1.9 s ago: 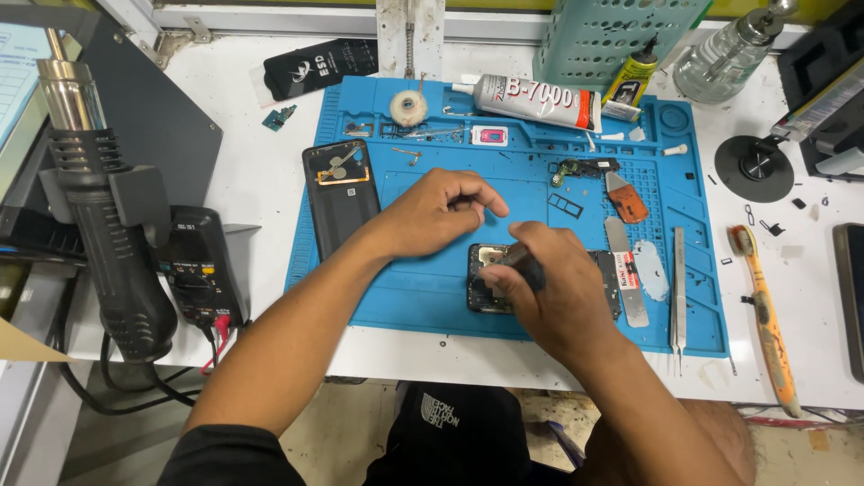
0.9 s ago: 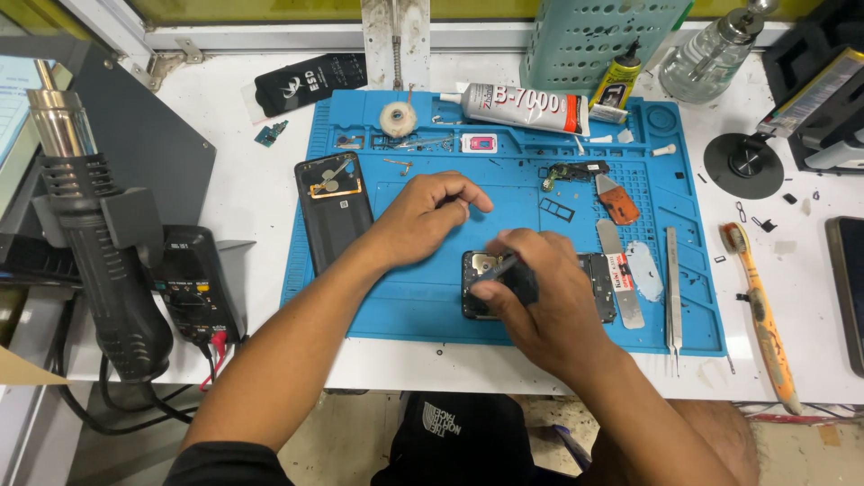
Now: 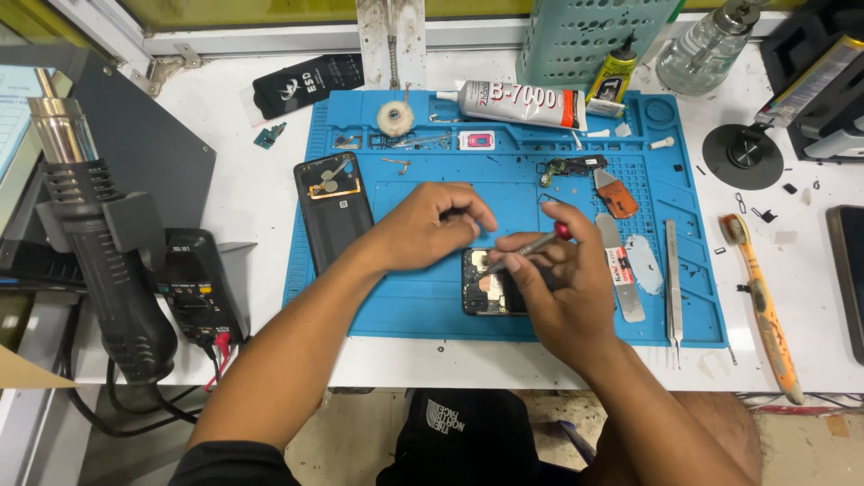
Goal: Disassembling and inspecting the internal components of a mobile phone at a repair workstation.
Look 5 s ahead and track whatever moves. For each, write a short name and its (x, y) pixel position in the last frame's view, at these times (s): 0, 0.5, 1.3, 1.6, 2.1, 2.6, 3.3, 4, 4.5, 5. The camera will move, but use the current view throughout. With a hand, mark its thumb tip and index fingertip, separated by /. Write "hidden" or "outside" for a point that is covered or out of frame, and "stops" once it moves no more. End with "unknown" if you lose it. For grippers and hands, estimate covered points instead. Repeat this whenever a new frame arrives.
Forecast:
silver precision screwdriver with red cap: (524, 251) (576, 234) (599, 236) (606, 235) (603, 239) (607, 238) (606, 253) (598, 255) (578, 256) (523, 292)
left hand: (471, 227)/(495, 230) (501, 258)/(508, 254) (507, 240)/(499, 254) (516, 242)/(516, 250) (519, 241)/(518, 254) (520, 244)/(523, 251) (525, 260)/(524, 267) (521, 260)/(512, 272) (508, 236)/(521, 253) (487, 207)/(510, 221)
right hand: (509, 262)/(544, 207) (563, 238)/(619, 190) (592, 240)/(664, 200) (597, 238)/(672, 200) (592, 242)/(660, 204) (596, 242)/(670, 207) (592, 257)/(660, 216) (586, 261)/(655, 221) (571, 263)/(632, 216) (509, 305)/(533, 257)

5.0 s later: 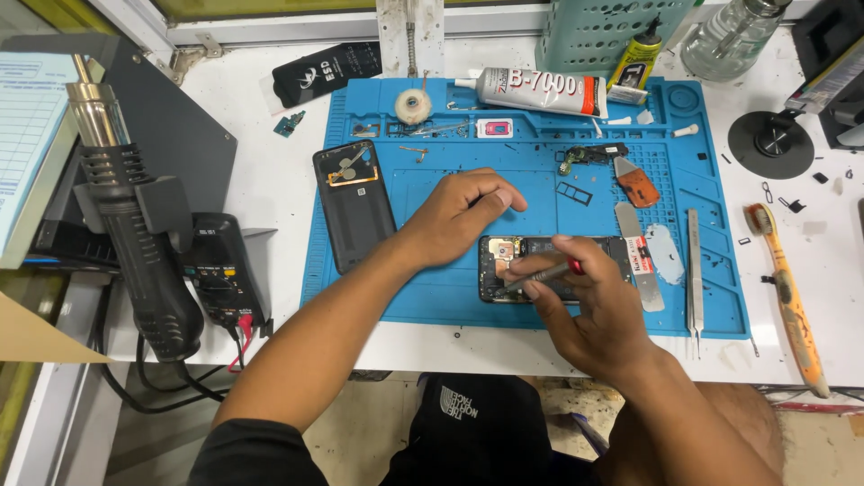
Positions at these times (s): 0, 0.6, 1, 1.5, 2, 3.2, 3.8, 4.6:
silver precision screwdriver with red cap: (543, 275) (547, 275) (534, 276) (541, 271) (541, 274) (541, 272) (528, 284) (532, 280)
right hand: (529, 289)/(554, 240) (535, 287)/(557, 238) (524, 286)/(523, 236) (541, 285)/(543, 231) (525, 290)/(540, 240) (540, 287)/(553, 239) (516, 301)/(520, 260) (532, 298)/(529, 252)

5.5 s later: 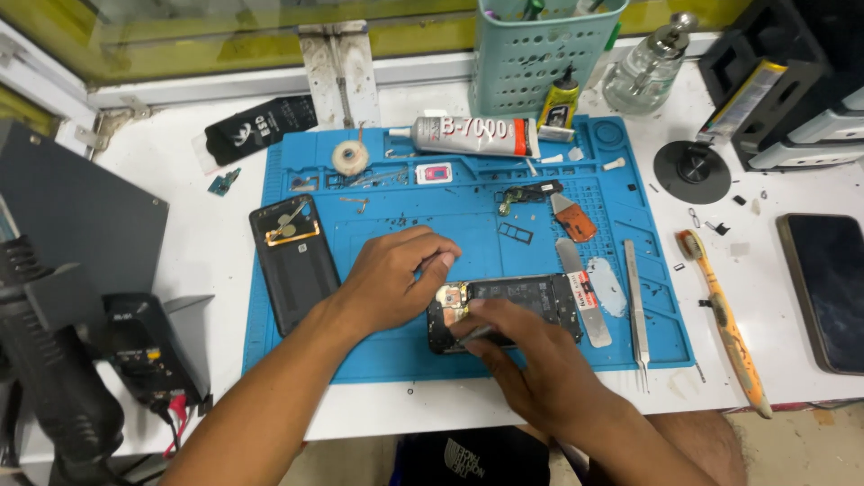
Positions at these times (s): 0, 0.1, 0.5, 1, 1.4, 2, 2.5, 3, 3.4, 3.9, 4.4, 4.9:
silver precision screwdriver with red cap: (477, 332) (479, 330) (474, 332) (508, 305) (545, 279) (544, 283) (562, 277) (563, 277) (561, 278) (559, 280) (535, 292) (502, 322)
left hand: (446, 257)/(459, 256) (446, 256)/(460, 257) (447, 259)/(458, 259) (454, 273)/(462, 266) (478, 313)/(481, 299) (479, 303)/(480, 309) (481, 292)/(478, 305) (479, 289)/(476, 306) (482, 291)/(479, 305) (479, 293)/(484, 299) (428, 237)/(453, 253) (427, 243)/(447, 251)
right hand: (475, 349)/(473, 308) (464, 347)/(483, 310) (470, 345)/(474, 307) (498, 327)/(524, 268) (533, 291)/(579, 236) (530, 295)/(575, 239) (549, 287)/(601, 237) (546, 289)/(601, 243) (546, 291)/(600, 244) (547, 290)/(604, 244) (522, 302)/(579, 267) (487, 334)/(527, 296)

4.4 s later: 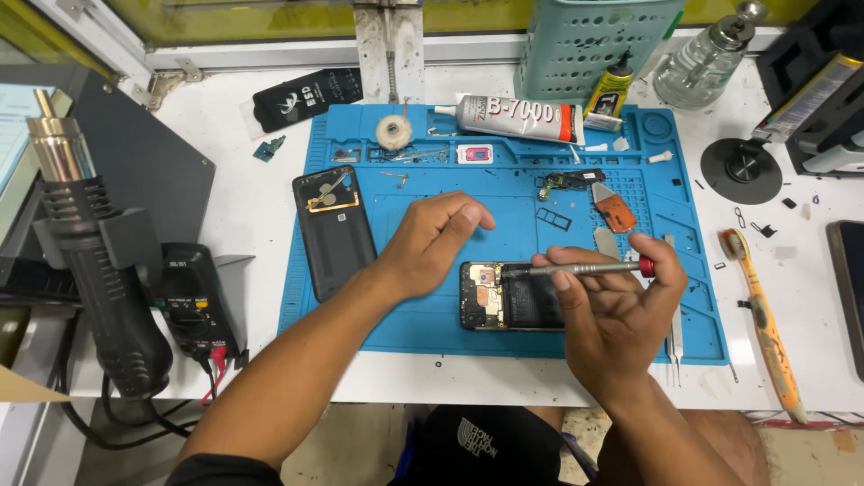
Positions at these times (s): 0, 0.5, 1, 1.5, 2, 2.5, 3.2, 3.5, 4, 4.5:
silver precision screwdriver with red cap: (578, 269) (545, 294) (511, 307) (479, 310) (477, 311) (488, 300) (497, 300) (499, 309) (584, 258) (584, 263)
left hand: (474, 207)/(493, 228) (472, 213)/(487, 225) (474, 218)/(489, 228) (475, 218)/(488, 227) (477, 214)/(490, 225) (478, 214)/(491, 224) (476, 216)/(489, 224) (475, 216)/(490, 224) (506, 266)/(519, 258) (506, 275)/(516, 268)
right hand: (563, 278)/(627, 246) (526, 306)/(575, 269) (496, 322)/(530, 276) (466, 330)/(478, 287) (466, 321)/(467, 292) (478, 324)/(479, 272) (493, 317)/(500, 265) (479, 333)/(498, 282) (569, 266)/(635, 228) (564, 273)/(629, 238)

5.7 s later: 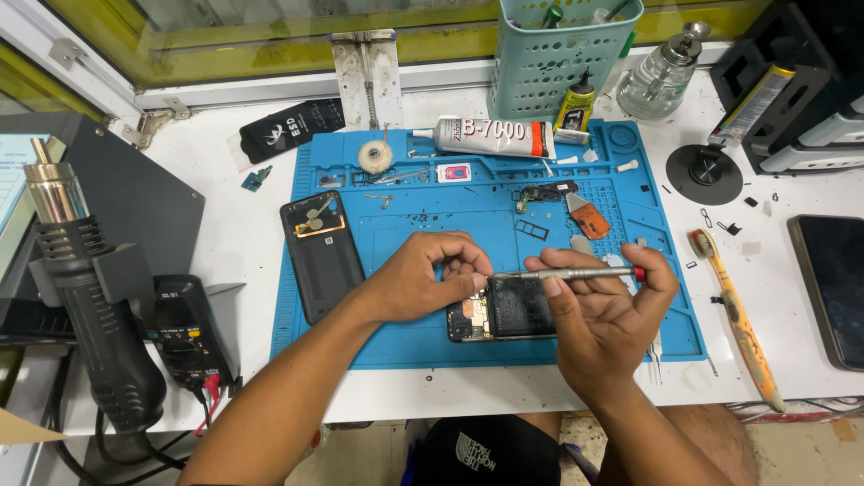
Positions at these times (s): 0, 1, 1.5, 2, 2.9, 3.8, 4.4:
silver precision screwdriver with red cap: (570, 274) (560, 278) (508, 270) (502, 269) (475, 246) (474, 248) (469, 256)
left hand: (485, 280)/(490, 276) (479, 280)/(497, 273) (440, 238)/(460, 218) (440, 240)/(463, 223) (423, 227)/(444, 208) (438, 279)/(441, 281) (446, 280)/(441, 274)
right hand: (553, 285)/(619, 257) (544, 290)/(608, 265) (492, 286)/(534, 235) (489, 284)/(523, 235) (458, 257)/(468, 204) (470, 265)/(466, 212) (472, 268)/(456, 218)

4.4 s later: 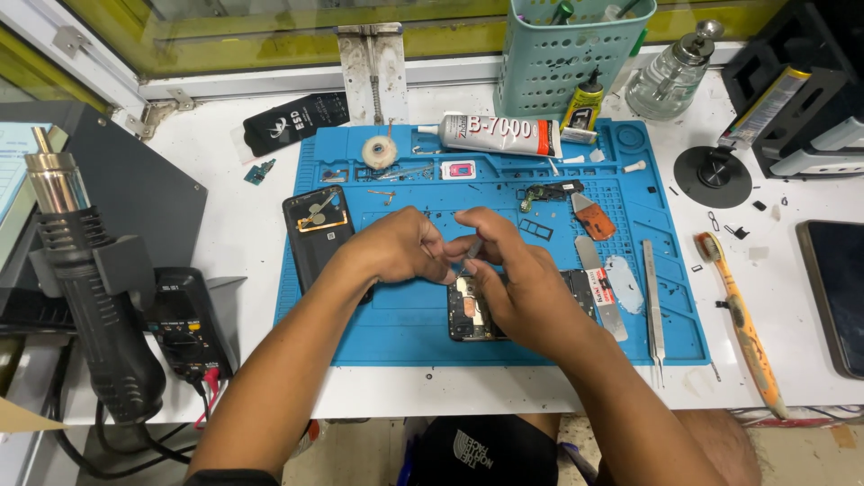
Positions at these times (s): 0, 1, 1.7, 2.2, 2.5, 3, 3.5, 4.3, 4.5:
silver precision screwdriver with red cap: (471, 252) (474, 249) (480, 249) (480, 250) (482, 258) (680, 223) (671, 218) (672, 233) (672, 233)
opened phone with exposed battery and board: (521, 305) (521, 305) (521, 305) (521, 305) (521, 305) (522, 306) (520, 306) (532, 286) (531, 280)
left hand: (448, 276)/(443, 271) (450, 275)/(442, 271) (447, 273)/(442, 270) (449, 274)/(444, 273) (451, 277)/(447, 274) (481, 337)/(490, 274) (484, 355)/(488, 274) (478, 304)/(513, 238) (482, 297)/(518, 234)
right hand: (474, 266)/(460, 214) (466, 257)/(470, 212) (475, 260)/(474, 217) (470, 261)/(469, 220) (468, 269)/(473, 225) (669, 231)/(688, 196) (670, 227)/(682, 199) (604, 242)/(598, 219) (567, 283)/(555, 258)

